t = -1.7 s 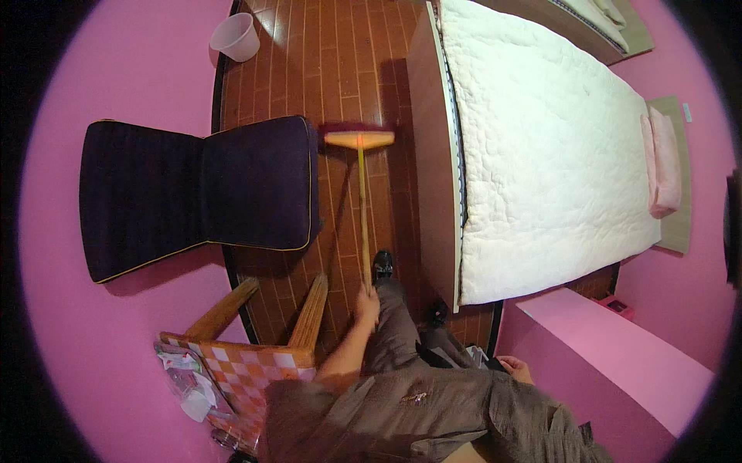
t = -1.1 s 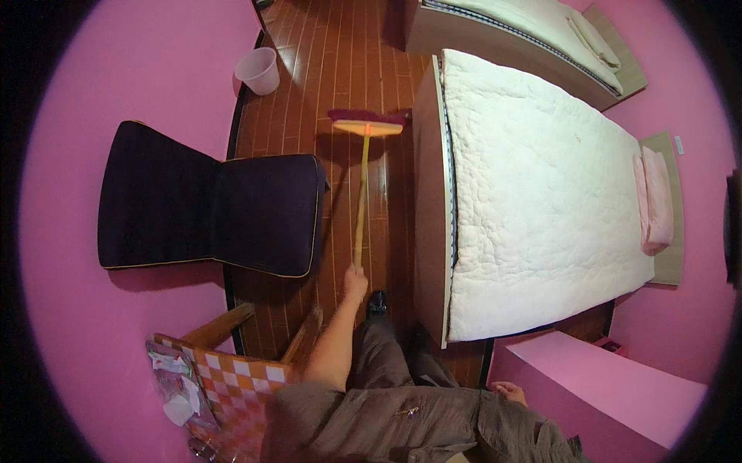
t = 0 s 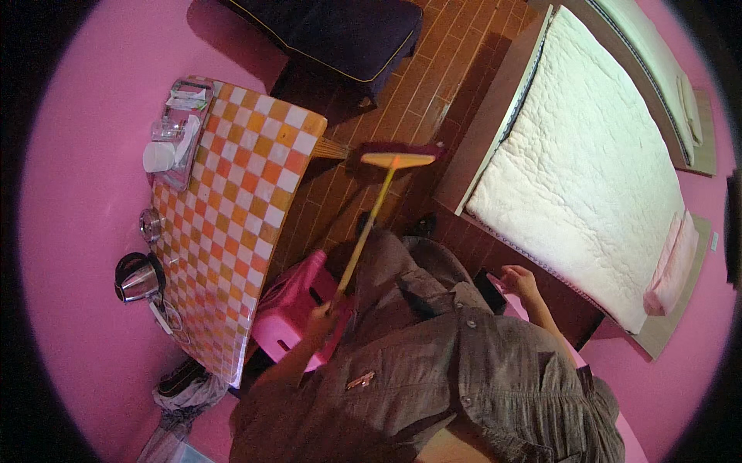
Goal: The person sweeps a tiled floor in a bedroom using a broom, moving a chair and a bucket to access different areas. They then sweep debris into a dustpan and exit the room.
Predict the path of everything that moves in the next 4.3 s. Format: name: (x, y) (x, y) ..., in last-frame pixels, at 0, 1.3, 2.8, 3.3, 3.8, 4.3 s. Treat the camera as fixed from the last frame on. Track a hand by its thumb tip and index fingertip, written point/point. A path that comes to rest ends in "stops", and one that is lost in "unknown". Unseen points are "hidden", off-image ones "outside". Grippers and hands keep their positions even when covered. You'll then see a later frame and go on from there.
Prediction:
broom with orange head and yellow handle: (373, 216) (287, 219) (335, 246) (335, 251) (331, 238) (327, 238)
left hand: (337, 311)/(338, 306) (285, 309)/(287, 316) (310, 161)/(304, 163) (314, 164)/(310, 169) (355, 218)/(358, 218) (368, 214)/(369, 213)
right hand: (508, 269)/(503, 269) (404, 308)/(417, 286) (367, 322)/(367, 322) (367, 324)/(369, 325) (366, 321)/(368, 323) (363, 327)/(365, 322)

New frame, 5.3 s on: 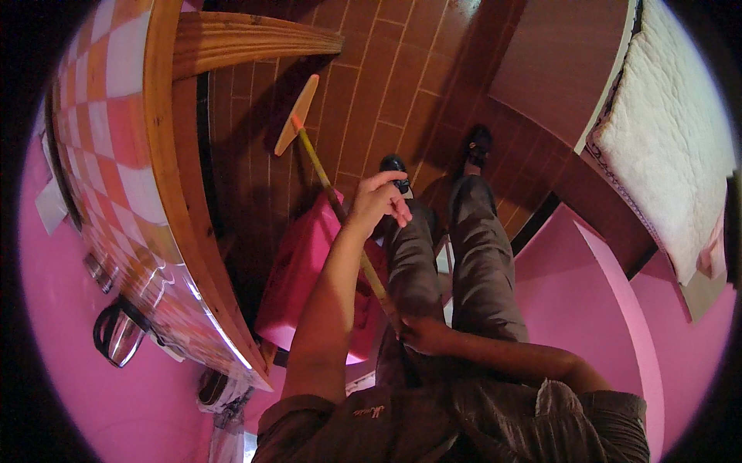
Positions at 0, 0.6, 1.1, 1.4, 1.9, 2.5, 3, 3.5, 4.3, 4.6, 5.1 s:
broom with orange head and yellow handle: (333, 199) (333, 191) (342, 192) (340, 192) (339, 178) (344, 203) (280, 230) (278, 175) (269, 145) (286, 179) (293, 168)
left hand: (396, 185)/(408, 185) (392, 201)/(401, 191) (415, 228)/(421, 219) (398, 204)/(399, 192) (460, 22)/(458, 6) (371, 226)/(373, 225) (275, 220)/(275, 224) (266, 157)/(271, 161) (257, 115)/(258, 124) (286, 158)/(286, 163) (290, 141)/(293, 146)
right hand: (400, 336)/(403, 326) (405, 326)/(407, 319) (424, 286)/(408, 291) (417, 299)/(405, 299) (415, 299)/(405, 300) (431, 327)/(430, 309) (318, 259)/(317, 257) (296, 183)/(295, 180) (290, 167)/(283, 162) (323, 277)/(317, 238) (335, 250)/(330, 222)

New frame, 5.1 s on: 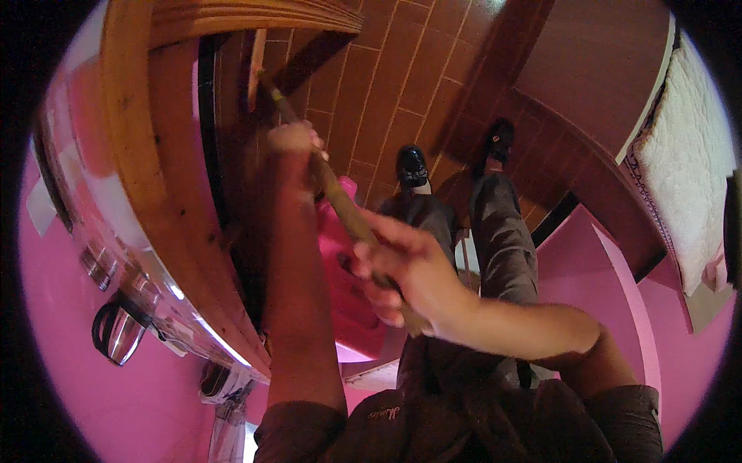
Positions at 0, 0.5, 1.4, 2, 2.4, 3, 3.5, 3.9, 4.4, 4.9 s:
broom with orange head and yellow handle: (313, 156) (295, 183) (436, 124) (477, 33) (467, 40) outside hidden hidden hidden hidden
left hand: (308, 124)/(311, 130) (314, 200)/(308, 190) (449, 245)/(429, 210) (453, 185)/(436, 153) (429, 226)/(406, 187) (475, 86)/(453, 52) unknown
right hand: (365, 257)/(357, 222) (400, 328)/(385, 305) (548, 266)/(535, 260) (582, 246)/(574, 244) (575, 241)/(564, 238) (639, 187)/(621, 185) unknown

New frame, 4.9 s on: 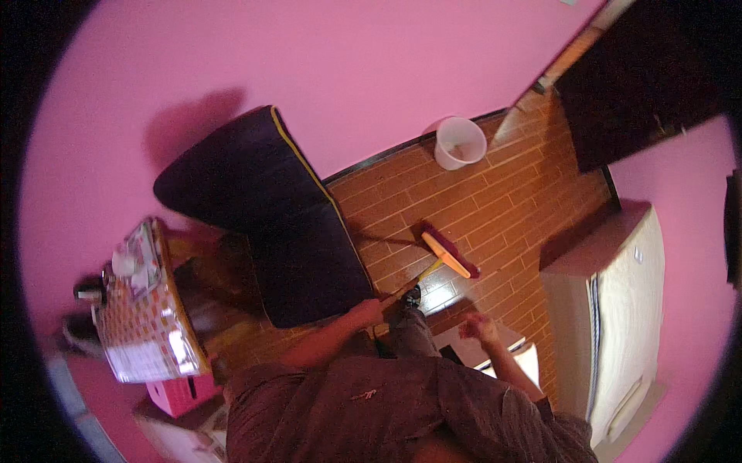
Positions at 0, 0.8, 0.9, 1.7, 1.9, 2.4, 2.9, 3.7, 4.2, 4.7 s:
broom with orange head and yellow handle: (422, 275) (382, 349) (376, 345) (297, 418) (299, 406) (254, 302) (287, 286) (281, 310) (236, 311) (266, 317)
dark purple chair with yellow piping: (272, 220) (288, 212) (284, 209) (334, 217) (365, 213) (389, 218) (392, 219) (399, 219) (400, 222) (407, 221)
left hand: (377, 316)/(375, 311) (378, 423)/(381, 415) (377, 427)/(380, 419) (323, 460)/(323, 459) (323, 440)/(323, 443) (270, 312)/(273, 316) (315, 307)/(311, 305) (297, 343)/(299, 344) (260, 318)/(254, 321) (301, 341)/(294, 337)
right hand: (472, 315)/(464, 316) (283, 131)/(278, 107) (281, 132)/(275, 108) (391, 149)/(397, 128) (447, 164)/(453, 143) (491, 192)/(497, 164) (506, 192)/(514, 163) (507, 189)/(515, 160) (503, 182)/(505, 142) (514, 181)/(521, 144)

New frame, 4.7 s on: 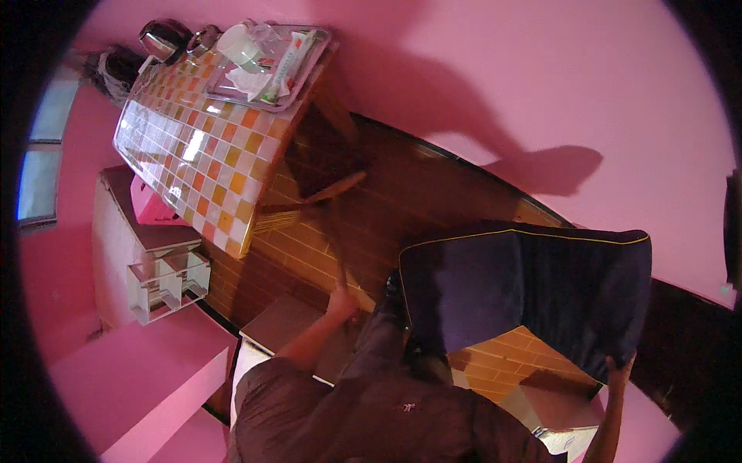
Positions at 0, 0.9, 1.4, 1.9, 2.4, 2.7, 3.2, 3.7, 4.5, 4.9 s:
broom with orange head and yellow handle: (336, 237) (414, 266) (355, 265) (294, 318) (289, 346) (299, 340) (343, 346) (357, 379) stops
dark purple chair with yellow piping: (524, 289) (524, 292) (498, 286) (463, 271) (388, 235) (372, 237) (402, 243) (397, 199) (393, 141) (399, 141)
left hand: (350, 292)/(345, 281) (404, 295)/(403, 298) (356, 314)/(355, 309) (283, 355)/(275, 361) (301, 384)/(301, 387) (315, 379)/(315, 377) (371, 394)/(355, 381) (383, 424)/(381, 417) (369, 422)/(371, 420) (360, 428)/(363, 420)
right hand: (610, 360)/(633, 345) (610, 347)/(625, 329) (597, 366)/(620, 339) (576, 359)/(608, 311) (487, 344)/(502, 270) (516, 406)/(541, 322) (592, 400)/(619, 280) (459, 287)/(448, 201) (478, 59)/(457, 26) (490, 47)/(473, 6)

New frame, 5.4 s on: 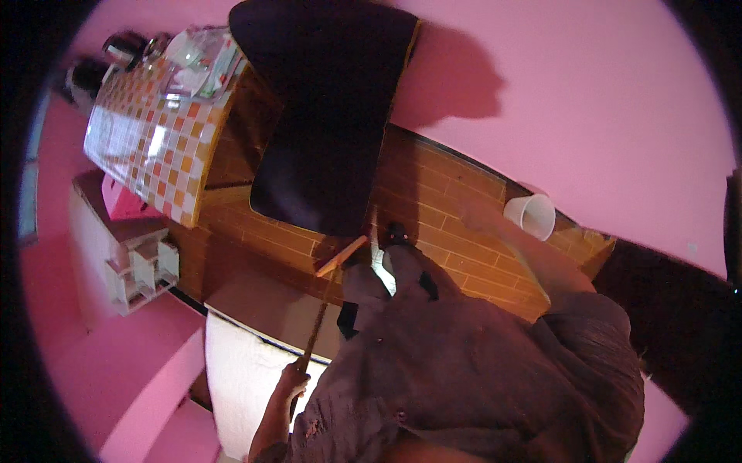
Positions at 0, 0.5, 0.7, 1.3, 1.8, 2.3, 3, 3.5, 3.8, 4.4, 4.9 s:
broom with orange head and yellow handle: (321, 310) (388, 229) (408, 203) (438, 266) (461, 226) (444, 281) (445, 281) (449, 272) (424, 269) (492, 306) (459, 301)
left hand: (306, 372)/(307, 359) (335, 280)/(340, 263) (376, 252)/(375, 234) (425, 320)/(421, 304) (458, 271)/(455, 269) (425, 329)/(423, 318) (458, 334)/(452, 327) (460, 322)/(453, 317) (442, 291)/(435, 288) (499, 344)/(493, 336) (478, 333)/(470, 326)
right hand: (460, 215)/(458, 204) (496, 328)/(492, 329) (497, 311)/(493, 310) (572, 297)/(566, 299) (565, 304)/(561, 300) (549, 326)/(547, 325) (605, 256)/(600, 257) (596, 240)/(592, 239) (603, 248)/(600, 246) (589, 260)/(586, 258) (592, 266)/(589, 264)

